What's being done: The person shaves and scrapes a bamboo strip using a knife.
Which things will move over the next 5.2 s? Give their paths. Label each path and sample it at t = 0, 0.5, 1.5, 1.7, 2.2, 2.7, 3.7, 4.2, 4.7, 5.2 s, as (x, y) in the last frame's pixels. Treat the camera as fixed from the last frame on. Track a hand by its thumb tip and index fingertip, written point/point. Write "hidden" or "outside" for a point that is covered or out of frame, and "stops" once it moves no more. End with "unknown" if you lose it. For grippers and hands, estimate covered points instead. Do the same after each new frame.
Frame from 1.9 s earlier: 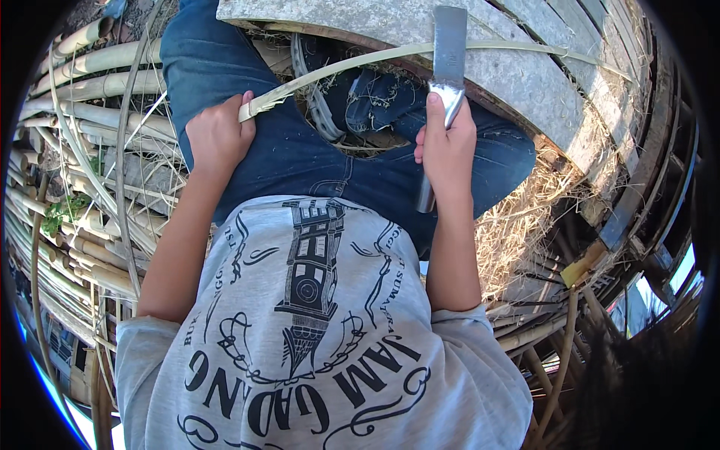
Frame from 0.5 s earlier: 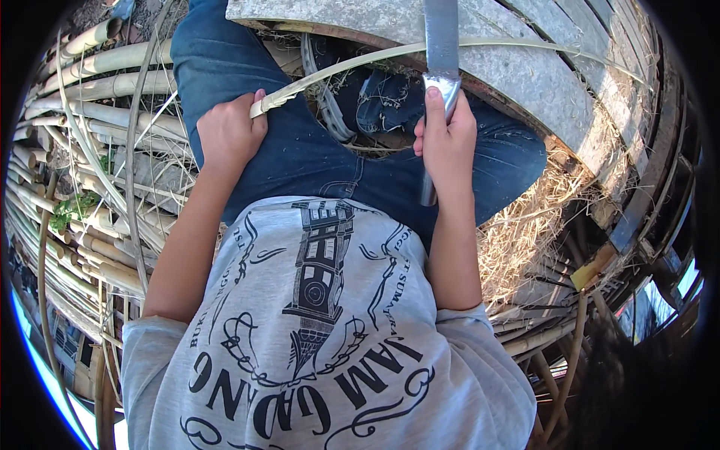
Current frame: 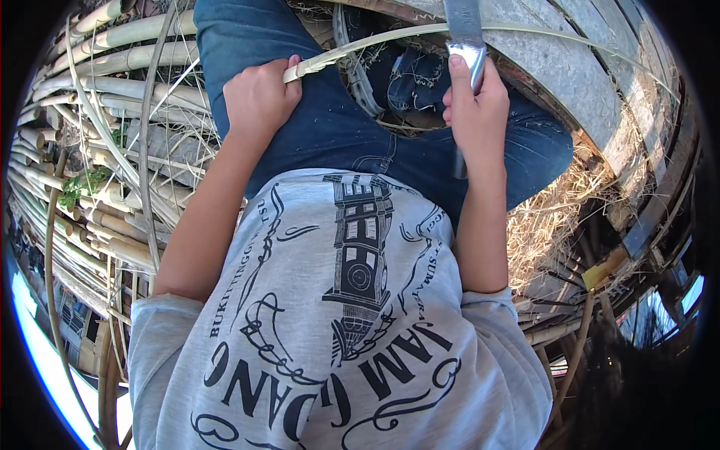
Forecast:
metal knife with steel handle: (467, 56) (435, 63) (422, 66) (542, 82) (579, 73) (578, 78) (577, 73) (578, 83) (525, 84) (536, 89)
long thin bamboo strip: (443, 28) (450, 22) (463, 24) (479, 23) (488, 30) (484, 42) (482, 37) (482, 38) (488, 41) (491, 46)
left hand: (299, 60)/(284, 78) (302, 58)/(287, 76) (302, 58)/(286, 76) (298, 64)/(280, 80) (315, 97)/(281, 88) (290, 109)/(266, 106) (257, 98)/(252, 92) (272, 86)/(259, 90) (271, 84)/(258, 89) (277, 84)/(266, 87)
right hand: (453, 58)/(454, 73) (421, 69)/(429, 79) (411, 88)/(426, 88) (520, 81)/(523, 98) (576, 65)/(562, 95) (574, 71)/(560, 98) (572, 62)/(556, 91) (574, 72)/(555, 103) (519, 73)/(501, 107) (528, 78)/(508, 108)

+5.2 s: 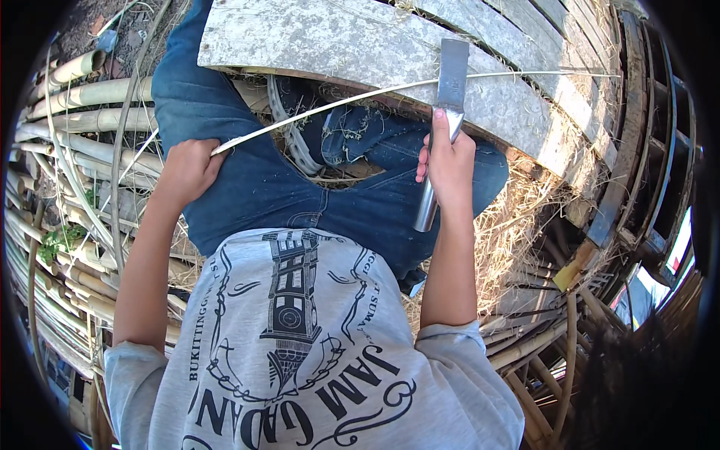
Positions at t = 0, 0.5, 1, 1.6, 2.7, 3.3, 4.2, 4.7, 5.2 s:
metal knife with steel handle: (449, 117) (437, 118) (406, 120) (443, 118) (383, 117) (401, 108) (447, 100) (470, 95) (442, 97)
long thin bamboo strip: (407, 85) (406, 85) (414, 82) (409, 81) (404, 78) (418, 68) (408, 53) (426, 54) (425, 62)
left hand: (221, 153)/(213, 156) (217, 154)/(209, 157) (220, 152)/(213, 155) (224, 151)/(216, 155) (240, 143)/(229, 148) (250, 146)/(237, 155) (241, 140)/(220, 154) (239, 140)/(225, 150) (239, 144)/(230, 150)
right hand: (438, 109)/(426, 142) (427, 111)/(416, 145) (397, 121)/(394, 155) (430, 111)/(423, 144) (367, 121)/(367, 140) (386, 110)/(384, 136) (439, 100)/(429, 115) (466, 93)/(458, 108) (437, 99)/(435, 118)

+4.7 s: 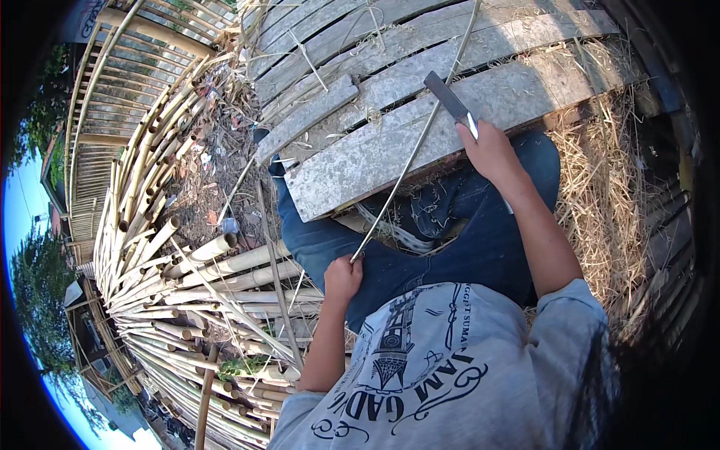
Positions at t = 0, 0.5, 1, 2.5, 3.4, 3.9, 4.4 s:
metal knife with steel handle: (467, 121) (449, 144) (413, 207) (462, 158) (462, 157) (468, 147) (468, 144)
long thin bamboo strip: (432, 117) (436, 122) (434, 131) (441, 142) (438, 131) stops
right hand: (459, 126)/(473, 136) (443, 150)/(460, 159) (409, 214)/(430, 219) (452, 162)/(468, 175) (454, 164)/(470, 168) (459, 159)/(471, 168) (461, 150)/(471, 161)

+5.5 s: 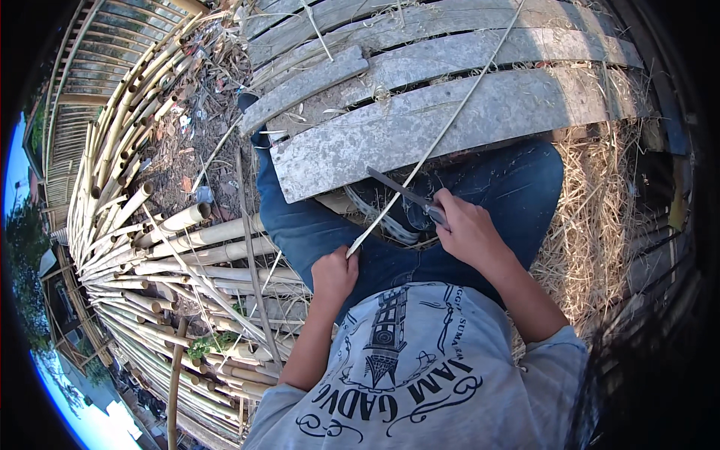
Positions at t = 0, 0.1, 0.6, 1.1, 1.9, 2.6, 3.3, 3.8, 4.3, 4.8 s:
metal knife with steel handle: (433, 210) (419, 219) (438, 223) (459, 189) (456, 202) (470, 208) (474, 186) (533, 129) (506, 139) (478, 167)
long thin bamboo strip: (448, 126) (447, 127) (454, 137) (455, 148) (440, 153) (448, 148) (454, 153) (458, 155) (439, 145) (448, 141)
left hand: (354, 251)/(348, 260) (355, 253)/(350, 261) (371, 268)/(365, 274) (373, 281)/(366, 287) (372, 293)/(369, 298) (364, 293)/(357, 298) (369, 294)/(362, 297) (364, 304)/(356, 307) (342, 313)/(337, 314) (340, 317)/(337, 310)
right hand: (439, 225)/(440, 202) (431, 232)/(434, 213) (457, 221)/(455, 215) (469, 203)/(480, 188) (477, 200)/(477, 195) (477, 219)/(485, 205) (489, 193)/(494, 185) (551, 141)/(555, 136) (516, 160)/(528, 149) (493, 182)/(498, 169)

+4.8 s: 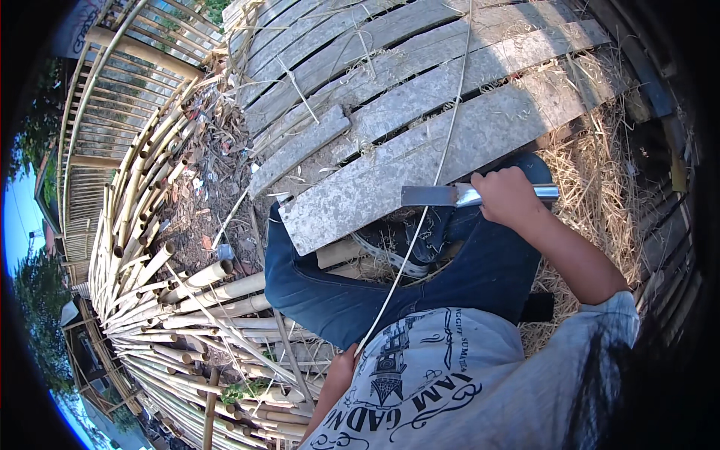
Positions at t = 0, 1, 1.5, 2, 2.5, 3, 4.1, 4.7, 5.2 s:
metal knife with steel handle: (465, 196) (477, 162) (479, 160) (515, 118) (508, 138) (485, 185) (475, 169) (450, 139) (435, 176)
long thin bamboo strip: (439, 173) (444, 173) (438, 173) (460, 153) (450, 157) (448, 151) (414, 146) (402, 157) (399, 164)
left hand: (362, 353)/(360, 347) (368, 350)/(365, 342) (370, 350)/(367, 342) (371, 349)/(368, 343) (371, 350)/(368, 345) (365, 350)/(362, 347) (330, 332)/(323, 322) (326, 332)/(319, 328) (326, 332)/(319, 329)
right hand: (481, 206)/(483, 193) (495, 175)/(500, 169) (513, 165)/(515, 161) (530, 125)/(531, 122) (529, 137)/(529, 131) (495, 198)/(500, 187) (477, 167)/(474, 185) (445, 139)/(455, 159) (426, 178)/(437, 200)

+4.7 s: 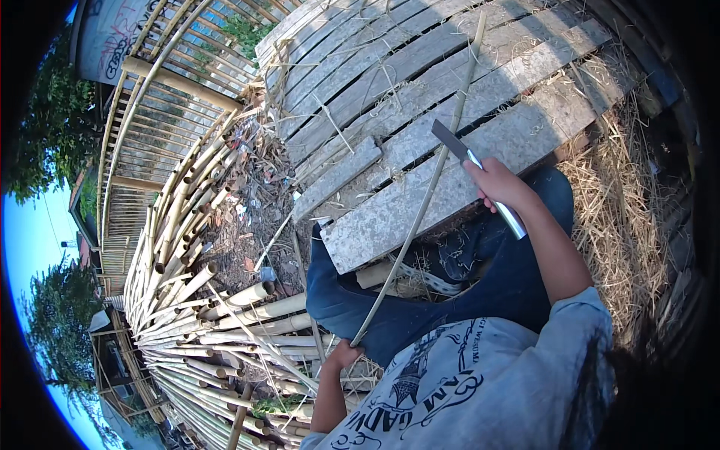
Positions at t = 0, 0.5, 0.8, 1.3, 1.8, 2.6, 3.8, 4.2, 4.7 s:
metal knife with steel handle: (471, 161) (459, 196) (468, 174) (459, 198) (458, 217) (447, 236) (441, 238) (427, 264) (429, 247)
long thin bamboo strip: (434, 182) (432, 189) (438, 183) (439, 194) (439, 202) (430, 222) (427, 230) (421, 222) (416, 230)
right hand: (466, 162)/(477, 180) (451, 199)/(463, 219) (462, 180)/(471, 203) (453, 204)/(464, 225) (452, 220)/(463, 240) (446, 238)/(456, 258) (437, 240)/(449, 259) (424, 265)/(440, 281) (424, 255)/(439, 272)

